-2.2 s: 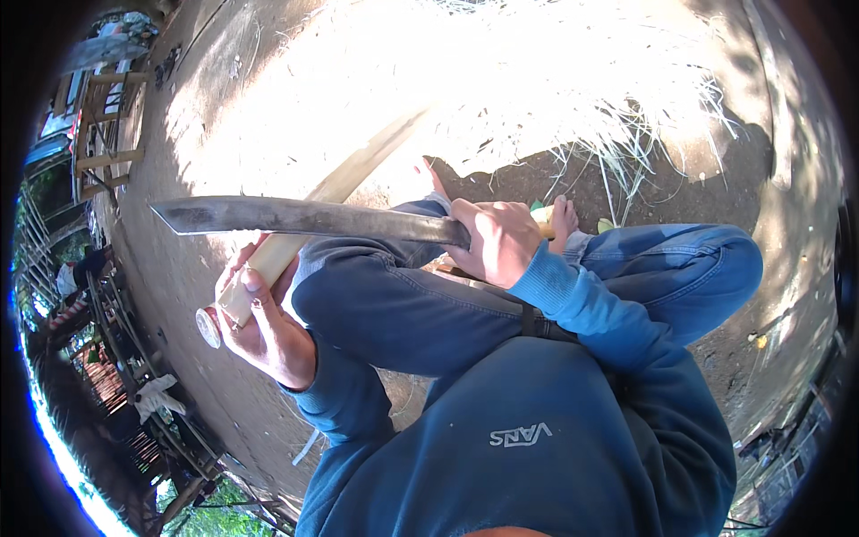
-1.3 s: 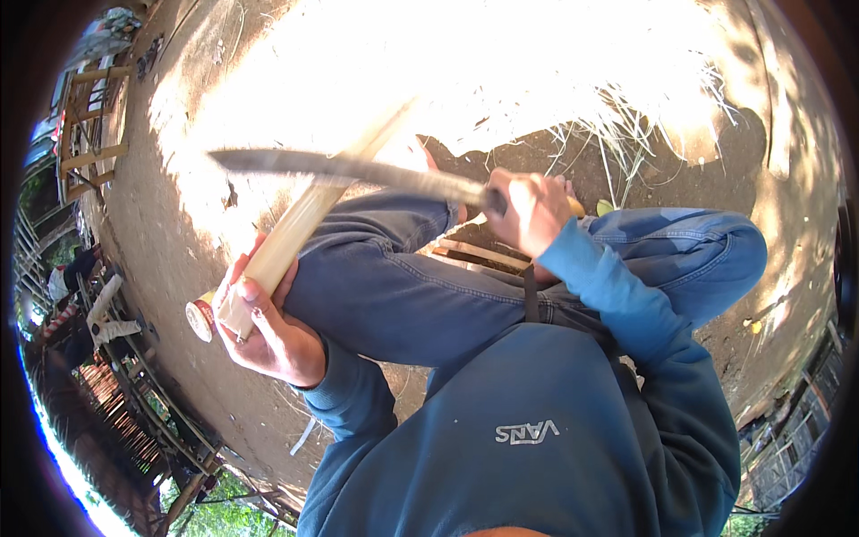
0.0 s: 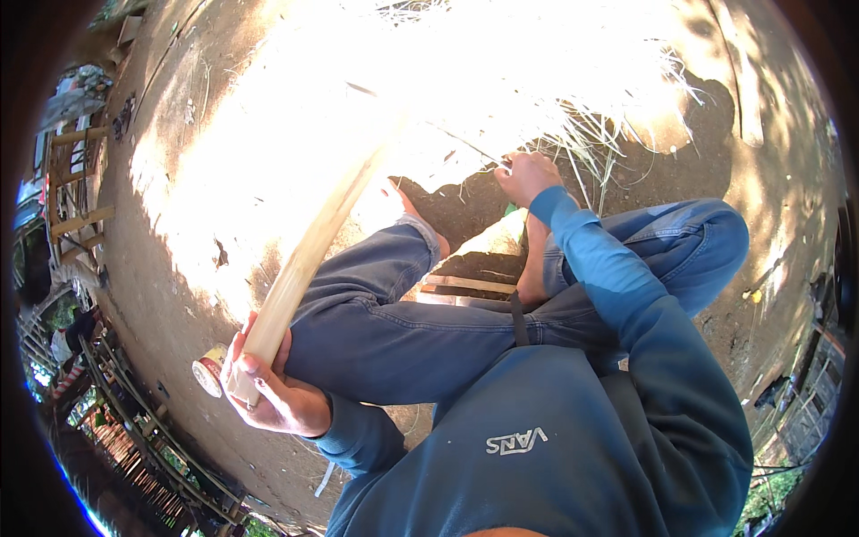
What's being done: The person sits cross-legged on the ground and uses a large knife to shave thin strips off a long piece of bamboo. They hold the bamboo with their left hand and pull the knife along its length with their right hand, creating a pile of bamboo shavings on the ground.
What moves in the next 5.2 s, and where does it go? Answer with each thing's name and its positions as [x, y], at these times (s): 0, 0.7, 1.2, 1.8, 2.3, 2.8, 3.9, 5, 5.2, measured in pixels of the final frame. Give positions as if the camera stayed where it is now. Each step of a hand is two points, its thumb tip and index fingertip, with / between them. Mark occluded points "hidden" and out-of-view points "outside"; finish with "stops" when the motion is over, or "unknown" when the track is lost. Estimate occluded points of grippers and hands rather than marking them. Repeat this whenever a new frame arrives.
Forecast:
large knife with wooden handle: [450, 133] [508, 101] [497, 92] [511, 182] [338, 290] [336, 272] [359, 239] [393, 204] [419, 168]
long split bamboo strip: [352, 191] [358, 174] [338, 191] [338, 225] [365, 238] [364, 231] [364, 240] [370, 218] [372, 209]
left hand: [237, 357]/[233, 336] [237, 351]/[232, 330] [181, 391]/[202, 359] [227, 415]/[224, 348] [304, 454]/[302, 377] [306, 453]/[294, 374] [294, 449]/[301, 374] [282, 449]/[285, 378] [286, 431]/[279, 385]
right hand: [498, 169]/[511, 168] [524, 141]/[532, 136] [504, 157]/[514, 170] [503, 226]/[523, 231] [455, 289]/[461, 272] [459, 285]/[461, 268] [469, 265]/[483, 250] [487, 231]/[502, 229] [489, 216]/[505, 217]

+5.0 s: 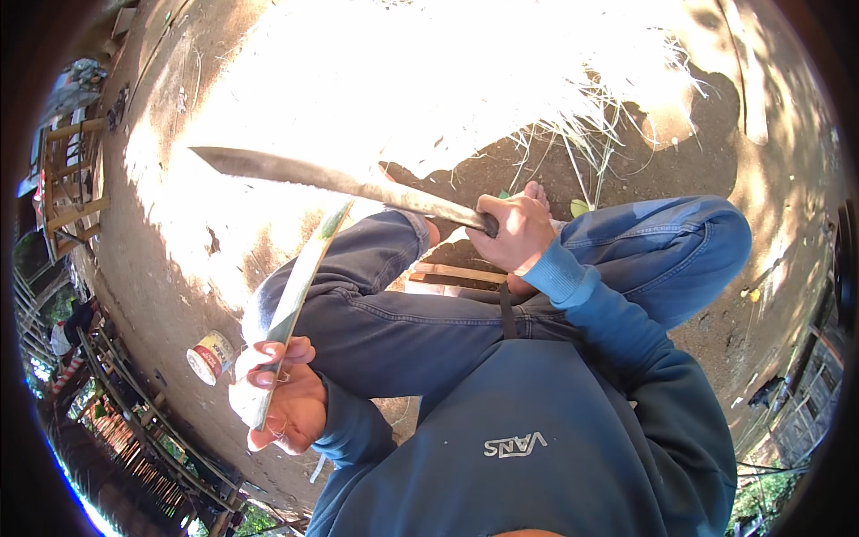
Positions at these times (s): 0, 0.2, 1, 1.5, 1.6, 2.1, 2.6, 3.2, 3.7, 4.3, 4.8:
large knife with wooden handle: [378, 191] [407, 154] [422, 120] [448, 100] [438, 103] [453, 89] [462, 84] [477, 92] [316, 233] [350, 206] [411, 132]
long split bamboo strip: [346, 208] [348, 198] [351, 175] [364, 154] [356, 160] [364, 145] [362, 136] [341, 146] [312, 181] [301, 200] [311, 188]
left hand: [258, 444]/[259, 373] [261, 426]/[253, 381] [240, 423]/[234, 374] [221, 419]/[227, 366] [222, 428]/[224, 377] [208, 423]/[210, 362] [199, 414]/[213, 355] [190, 385]/[198, 319] [207, 344]/[202, 316] stops
right hand: [475, 220]/[491, 218] [479, 204]/[495, 206] [478, 168]/[489, 161] [484, 147]/[493, 145] [485, 139]/[492, 140] [490, 126]/[500, 124] [493, 121]/[505, 121] [488, 126]/[506, 145] [412, 232]/[424, 212] [462, 217]/[470, 207] [484, 178]/[494, 176]

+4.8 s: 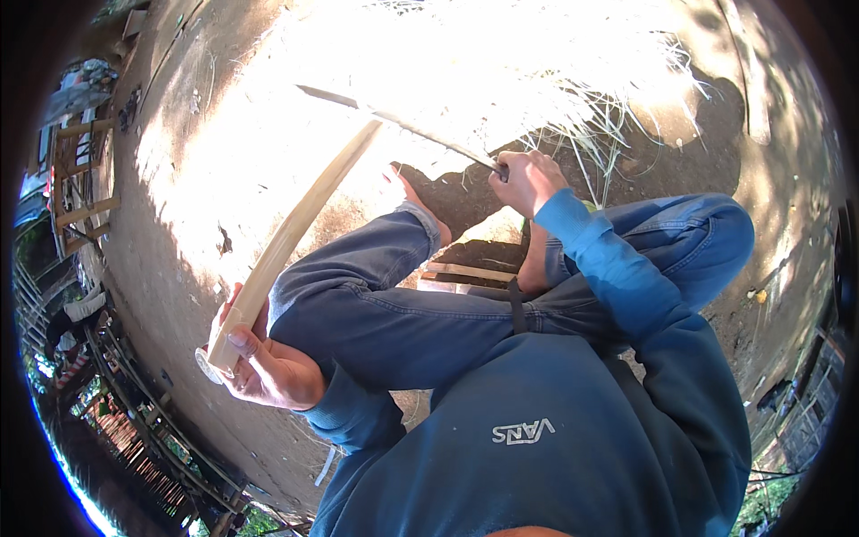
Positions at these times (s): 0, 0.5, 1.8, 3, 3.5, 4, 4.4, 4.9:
large knife with wooden handle: [423, 132] [454, 104] [514, 99] [435, 152] [446, 127] [462, 99] [483, 99] [499, 118]
long split bamboo strip: [329, 180] [332, 172] [340, 165] [343, 180] [351, 165] [344, 161] [345, 154] [341, 164]
left hand: [226, 331]/[221, 303] [223, 332]/[221, 304] [231, 350]/[219, 314] [246, 347]/[239, 305] [240, 343]/[232, 307] [227, 342]/[222, 300] [218, 341]/[215, 302] [208, 353]/[207, 308]
right hand: [494, 176]/[503, 174] [505, 154]/[517, 151] [510, 136]/[513, 140] [504, 200]/[518, 202] [496, 176]/[505, 178] [500, 151]/[510, 145] [502, 143]/[517, 133] [494, 155]/[509, 175]

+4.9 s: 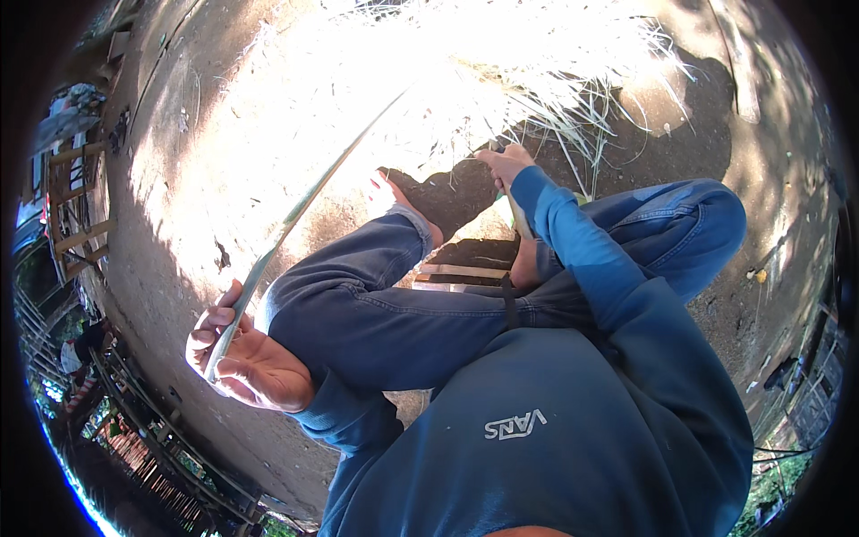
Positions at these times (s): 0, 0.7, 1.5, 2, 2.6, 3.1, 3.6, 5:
large knife with wooden handle: [481, 118] [375, 207] [413, 154] [427, 133] [453, 110] [462, 106] [467, 96] [424, 139]
long split bamboo strip: [322, 181] [341, 184] [331, 186] [327, 189] [335, 173] [337, 164] [317, 177] [308, 184]
left hand: [212, 368]/[207, 327] [254, 384]/[240, 345] [237, 380]/[227, 336] [231, 376]/[222, 335] [221, 372]/[215, 329] [213, 369]/[208, 325] [198, 359]/[204, 322] [196, 354]/[211, 317]
right hand: [478, 155]/[494, 174] [467, 243]/[479, 231] [480, 197]/[491, 196] [481, 177]/[489, 176] [486, 152]/[496, 149] [492, 144]/[505, 141] [486, 143]/[505, 137] [484, 186]/[493, 184]

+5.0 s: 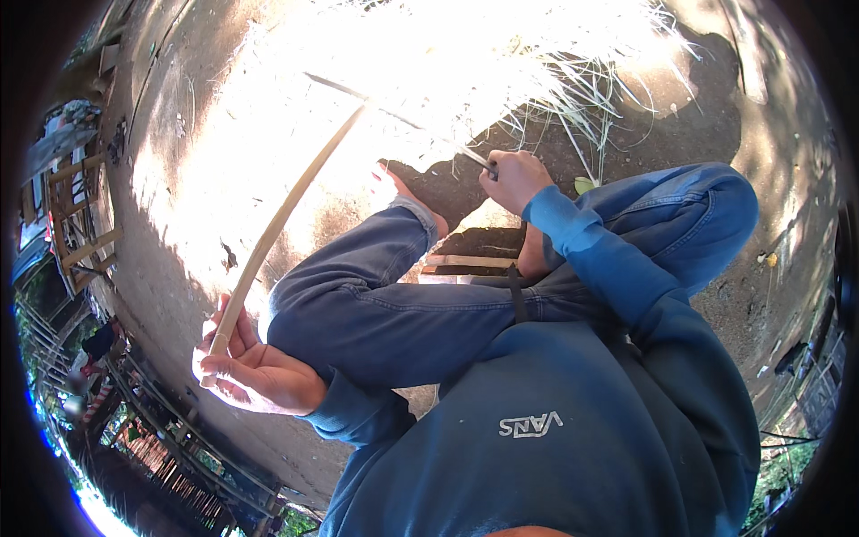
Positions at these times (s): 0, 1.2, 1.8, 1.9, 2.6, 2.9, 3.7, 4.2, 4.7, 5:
large knife with wooden handle: [421, 129] [472, 82] [334, 196] [333, 221] [414, 107] [427, 103] [469, 80] [475, 85] [343, 225] [377, 173]
long split bamboo strip: [299, 188] [311, 169] [303, 171] [298, 179] [295, 182] [299, 180] [303, 166] [290, 164] [269, 195] [264, 201]
left hand: [201, 369]/[213, 330] [197, 368]/[214, 330] [195, 362]/[202, 328] [197, 363]/[204, 329] [195, 359]/[206, 328] [197, 360]/[203, 326] [193, 355]/[192, 329] [192, 322]/[163, 296] [177, 324]/[175, 312] [179, 328]/[172, 312]
right hand: [487, 174]/[496, 172] [496, 126]/[503, 117] [426, 213]/[438, 202] [431, 225]/[442, 209] [472, 148]/[487, 145] [476, 135]/[491, 128] [500, 117]/[513, 105] [497, 126]/[517, 131] [437, 226]/[446, 214] [461, 200]/[471, 193]

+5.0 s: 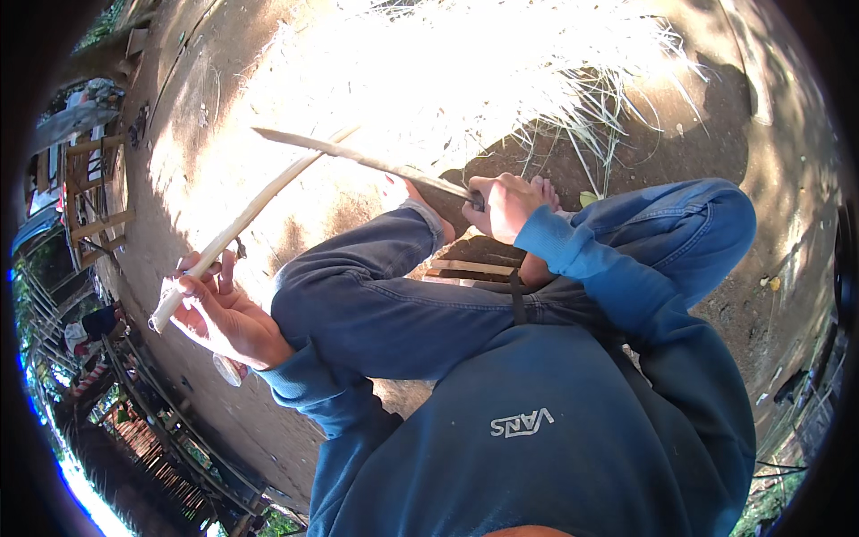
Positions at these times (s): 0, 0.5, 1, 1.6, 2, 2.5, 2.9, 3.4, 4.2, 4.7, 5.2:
large knife with wooden handle: [392, 168] [435, 134] [451, 118] [469, 119] [521, 101] [525, 107] stops
long split bamboo strip: [285, 179] [303, 165] [311, 155] [314, 148] [313, 148] [293, 150] [312, 136] [420, 88] [422, 100] [417, 87] [401, 64]
left hand: [187, 285]/[182, 271] [180, 288]/[180, 273] [175, 290]/[174, 271] [170, 290]/[168, 270] [176, 278]/[168, 259] [106, 329]/[113, 295] unknown
right hand: [469, 203]/[479, 198] [486, 177]/[494, 173] [491, 162]/[500, 160] [501, 156]/[512, 152] [538, 133]/[552, 131] [454, 128]/[458, 93] [434, 166]/[442, 135] [460, 144]/[461, 132] [459, 148]/[456, 139] [452, 157]/[460, 153] [452, 160]/[463, 154]

